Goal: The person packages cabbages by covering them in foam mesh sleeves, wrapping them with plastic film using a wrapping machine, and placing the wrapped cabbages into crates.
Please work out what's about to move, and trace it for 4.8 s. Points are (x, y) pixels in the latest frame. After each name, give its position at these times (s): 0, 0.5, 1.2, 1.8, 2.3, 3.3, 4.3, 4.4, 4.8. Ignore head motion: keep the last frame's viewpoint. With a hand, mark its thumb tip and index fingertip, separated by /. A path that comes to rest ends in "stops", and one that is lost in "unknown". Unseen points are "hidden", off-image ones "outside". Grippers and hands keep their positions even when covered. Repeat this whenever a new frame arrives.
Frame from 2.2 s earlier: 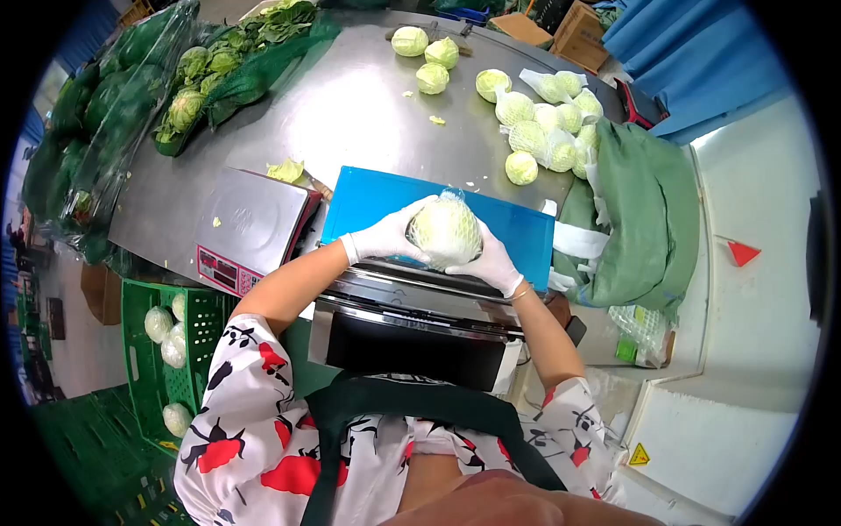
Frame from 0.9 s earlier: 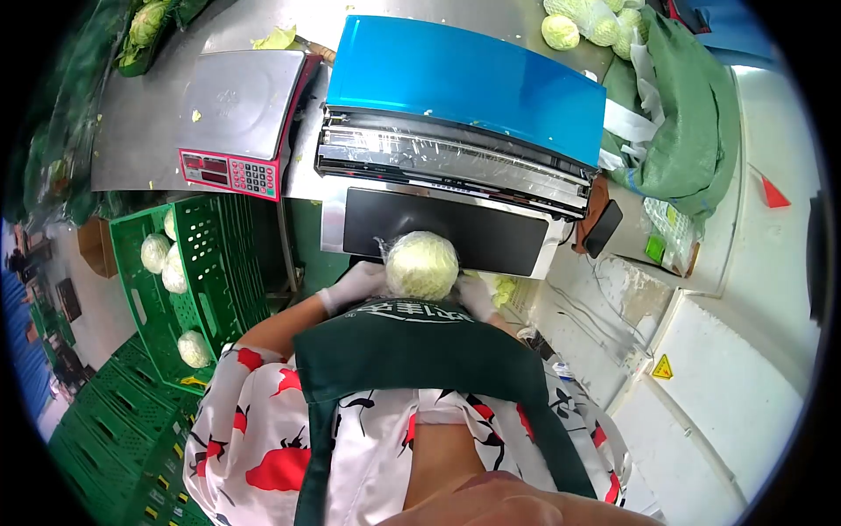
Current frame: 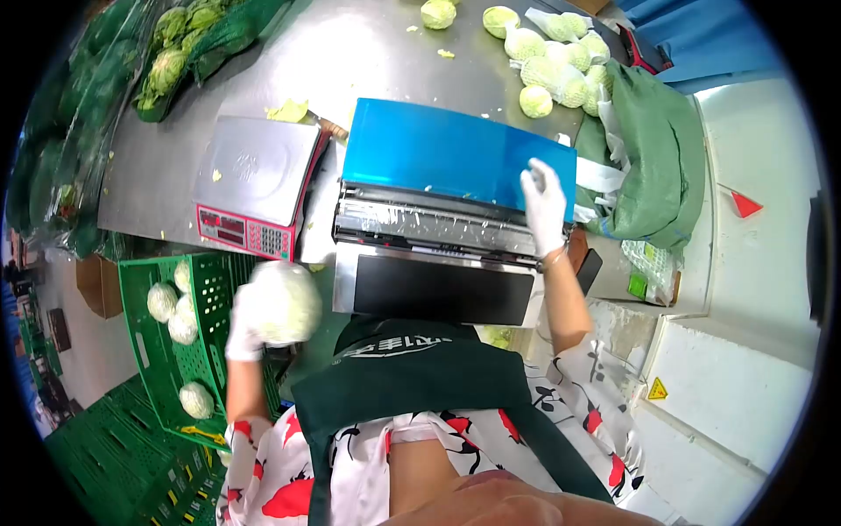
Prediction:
cabbage in foam mesh: (281, 302) hidden hidden hidden (210, 384) stops
small pale cabbage: (536, 101) (533, 100) (532, 97) (495, 86) (471, 151) stops
light green cabbage: (438, 13) (438, 13) (434, 17) (299, 63) (228, 170) (228, 151) (231, 148) (235, 148) (213, 182)
wooden-handled knife: (328, 126) (328, 126) (328, 126) (328, 126) (328, 126) (282, 58) (256, 52) (254, 51) (242, 49)
outer cabbage leaf: hidden hidden hidden hidden hidden hidden hidden (259, 125) (238, 56)
left hand: (259, 294)/(277, 282) (166, 213)/(157, 209) (450, 22)/(419, 20) (303, 80)/(278, 58) (246, 188)/(208, 158) (246, 155)/(209, 148) (248, 154)/(217, 143) (247, 163)/(213, 146) (205, 191)/(204, 178)
right hand: (524, 175)/(531, 163) (524, 101)/(550, 103) (516, 95)/(548, 95) (487, 93)/(496, 70) (389, 111)/(391, 75) (274, 75)/(286, 77) (226, 128)/(238, 122) (238, 108)/(247, 105) (228, 47)/(244, 47)

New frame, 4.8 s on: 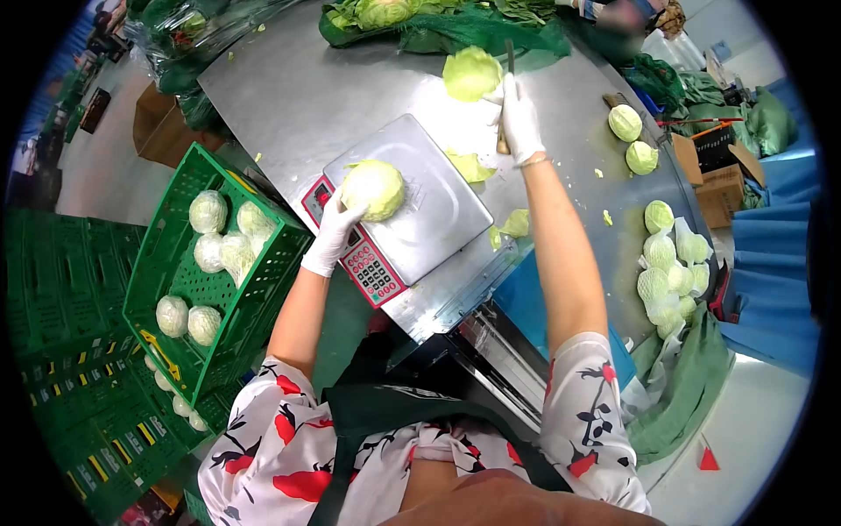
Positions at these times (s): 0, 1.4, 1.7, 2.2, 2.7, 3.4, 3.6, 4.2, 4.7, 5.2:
small pale cabbage: (588, 345) (588, 345) (586, 361) (593, 376) (593, 376) (593, 376) (593, 376) (593, 376) (595, 382) (593, 383)
light green cabbage: (373, 189) (493, 291) (561, 311) (573, 348) (568, 349) (568, 349) (568, 349) (568, 349) (583, 371) (587, 363)
wooden-handled knife: (507, 95) (499, 209) stops
white foam mesh sleeve: hidden hidden hidden (626, 371) (665, 440) (525, 490) (576, 460) (577, 356) (589, 374) (590, 368)
left hand: (368, 203)/(365, 174) (496, 324)/(500, 272) (571, 340)/(573, 297) (574, 383)/(609, 349) (612, 383)/(633, 364) (554, 446)/(559, 452) (543, 451)/(547, 451) (567, 323)/(550, 308) (595, 343)/(593, 353) (590, 368)/(590, 326)
right hand: (500, 80)/(502, 87) (588, 272)/(589, 264) (589, 367)/(609, 354) (628, 375)/(628, 373) (712, 440)/(714, 432) (559, 484)/(551, 471) (620, 472)/(622, 455) (622, 369)/(604, 370) (611, 389)/(610, 377) (608, 376)/(615, 363)

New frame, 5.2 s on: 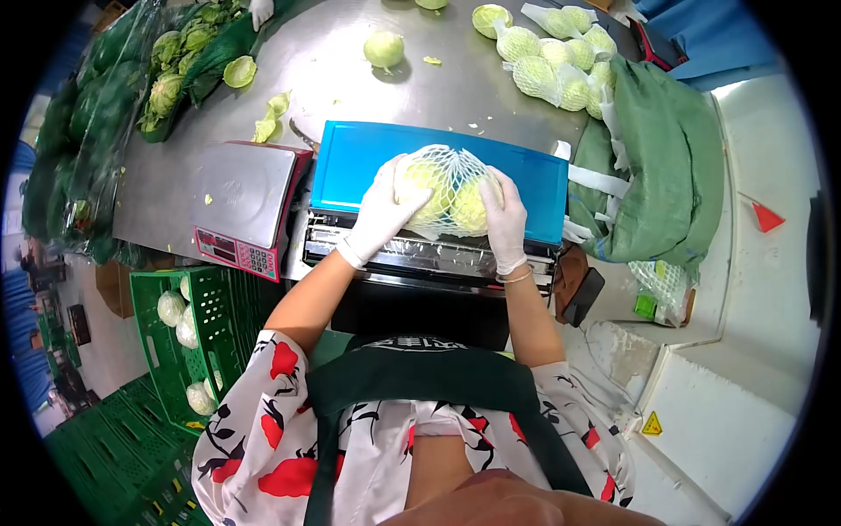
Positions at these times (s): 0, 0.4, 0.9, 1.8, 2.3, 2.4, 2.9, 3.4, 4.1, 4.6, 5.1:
small pale cabbage: (473, 204) (480, 207) (480, 207) (460, 311) (442, 328) (446, 324) (445, 352) (430, 373) (175, 363) hidden hidden
light green cabbage: (424, 189) (416, 196) (416, 196) (397, 304) (390, 321) (392, 317) (392, 340) (351, 354) (144, 350) (206, 354) hidden
white foam mesh sleeve: (448, 192) (446, 193) (446, 193) (428, 305) (417, 323) (420, 319) (419, 345) (389, 360) (164, 351) (209, 355) hidden
left hand: (428, 192)/(402, 155) (336, 247)/(307, 211) (328, 306)/(342, 299) (376, 299)/(387, 295) (365, 320)/(383, 326) (360, 340)/(365, 315) (357, 347)/(366, 348) (303, 341)/(320, 334) (148, 374)/(152, 340) (198, 354)/(211, 359) (367, 98)/(353, 74)
right hand: (480, 185)/(493, 167) (518, 260)/(552, 260) (569, 345)/(562, 322) (473, 313)/(463, 310) (470, 329)/(450, 326) (468, 350)/(466, 339) (474, 356)/(473, 363) (443, 294)/(429, 296) (193, 348)/(190, 329) (281, 290)/(282, 286) (430, 235)/(426, 224)

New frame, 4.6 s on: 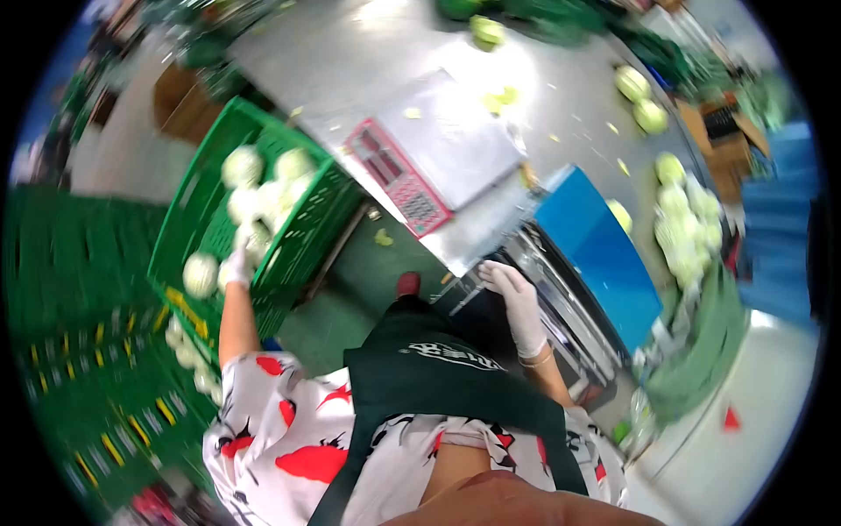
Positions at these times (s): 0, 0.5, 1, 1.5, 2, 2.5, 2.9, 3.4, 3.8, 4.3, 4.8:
round green cabbage: (616, 217) (616, 217) (630, 208) (472, 118) (461, 122) stops
white foam mesh sleeve: hidden hidden (646, 301) (644, 304) (678, 318) (725, 280) (664, 304) (670, 309) stops
large cabbage in foam mesh: (671, 233) (671, 233) (671, 233) (671, 233) (671, 233) (671, 233) (671, 233) (667, 231) (654, 232) (623, 277) (618, 278)
left hand: (245, 234)/(250, 247) (621, 184)/(616, 153) (644, 204)/(632, 202) (488, 118)/(467, 93) (404, 80)/(367, 67) (490, 89)/(477, 65) (635, 193)/(639, 179) (634, 233)/(641, 221) (650, 228)/(647, 217) (633, 291)/(635, 243) (542, 256)/(547, 216)
right hand: (497, 273)/(486, 265) (623, 314)/(621, 304) (655, 301)/(659, 300) (645, 306)/(646, 306) (701, 291)/(705, 286) (735, 300)/(736, 302) (694, 287)/(701, 286) (666, 219)/(689, 222) (671, 226)/(659, 223) (651, 274)/(637, 267) (625, 336)/(645, 342)

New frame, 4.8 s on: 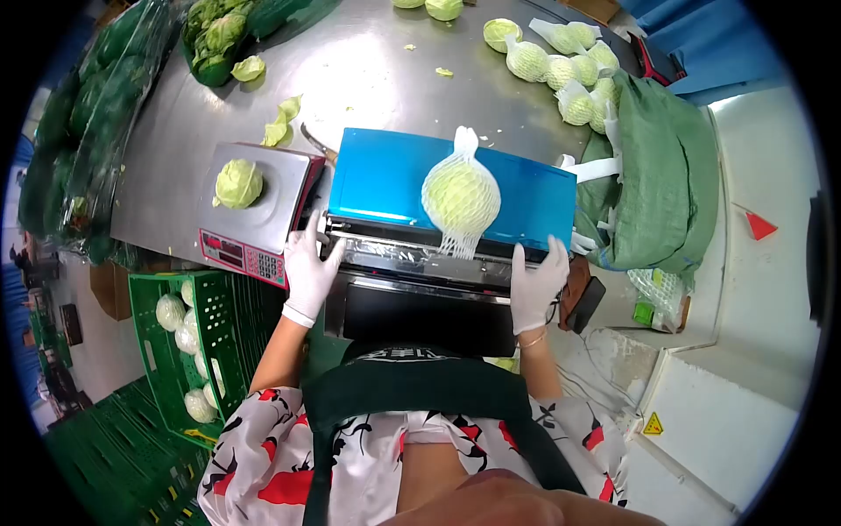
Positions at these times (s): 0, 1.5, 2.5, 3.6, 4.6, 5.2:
large cabbage in foam mesh: (460, 196) (444, 341) (440, 355) (211, 354) (273, 511) (273, 511)
green plastic crate: (181, 352) (181, 352) (181, 352) (181, 352) (195, 374) (226, 482)
left hand: (346, 245)/(320, 210) (422, 334)/(422, 333) (403, 371)/(408, 362) (173, 407)/(173, 388) (198, 440)/(208, 440) outside
right hand: (518, 249)/(553, 237) (469, 331)/(449, 338) (429, 356)/(427, 355) (232, 359)/(233, 359) (153, 283)/(157, 284) (165, 434)/(167, 432)

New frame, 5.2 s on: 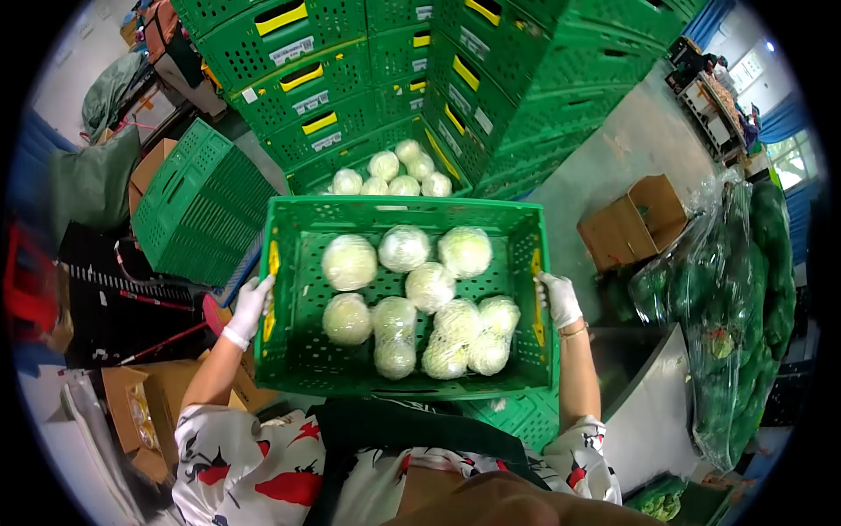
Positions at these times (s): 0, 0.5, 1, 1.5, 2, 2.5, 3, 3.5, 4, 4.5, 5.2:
green plastic crate: (405, 296) (345, 175) (363, 143) (375, 163) (385, 176) (385, 176) (385, 176) (385, 176) (385, 176) (385, 176) hidden
green folding crate: (515, 418) (515, 418) (515, 418) (515, 418) (508, 343) (527, 366) (553, 373) (520, 382) (540, 389) (544, 405) (544, 405)
left hand: (272, 275)/(270, 285) (241, 203)/(243, 208) (270, 207)/(261, 200) (293, 243)/(297, 244) (301, 259)/(315, 272) (496, 393)/(499, 382) (514, 400)/(493, 399) (476, 405)/(479, 396) (485, 371)/(485, 364) (440, 489)/(451, 494) outside
right hand: (540, 272)/(537, 282) (453, 113)/(455, 122) (416, 138)/(425, 133) (407, 185)/(424, 197) (513, 317)/(521, 318) (527, 373)/(537, 368) (576, 360)/(584, 353) (529, 399)/(539, 402) (588, 446)/(601, 449) (435, 512)/(447, 513) outside

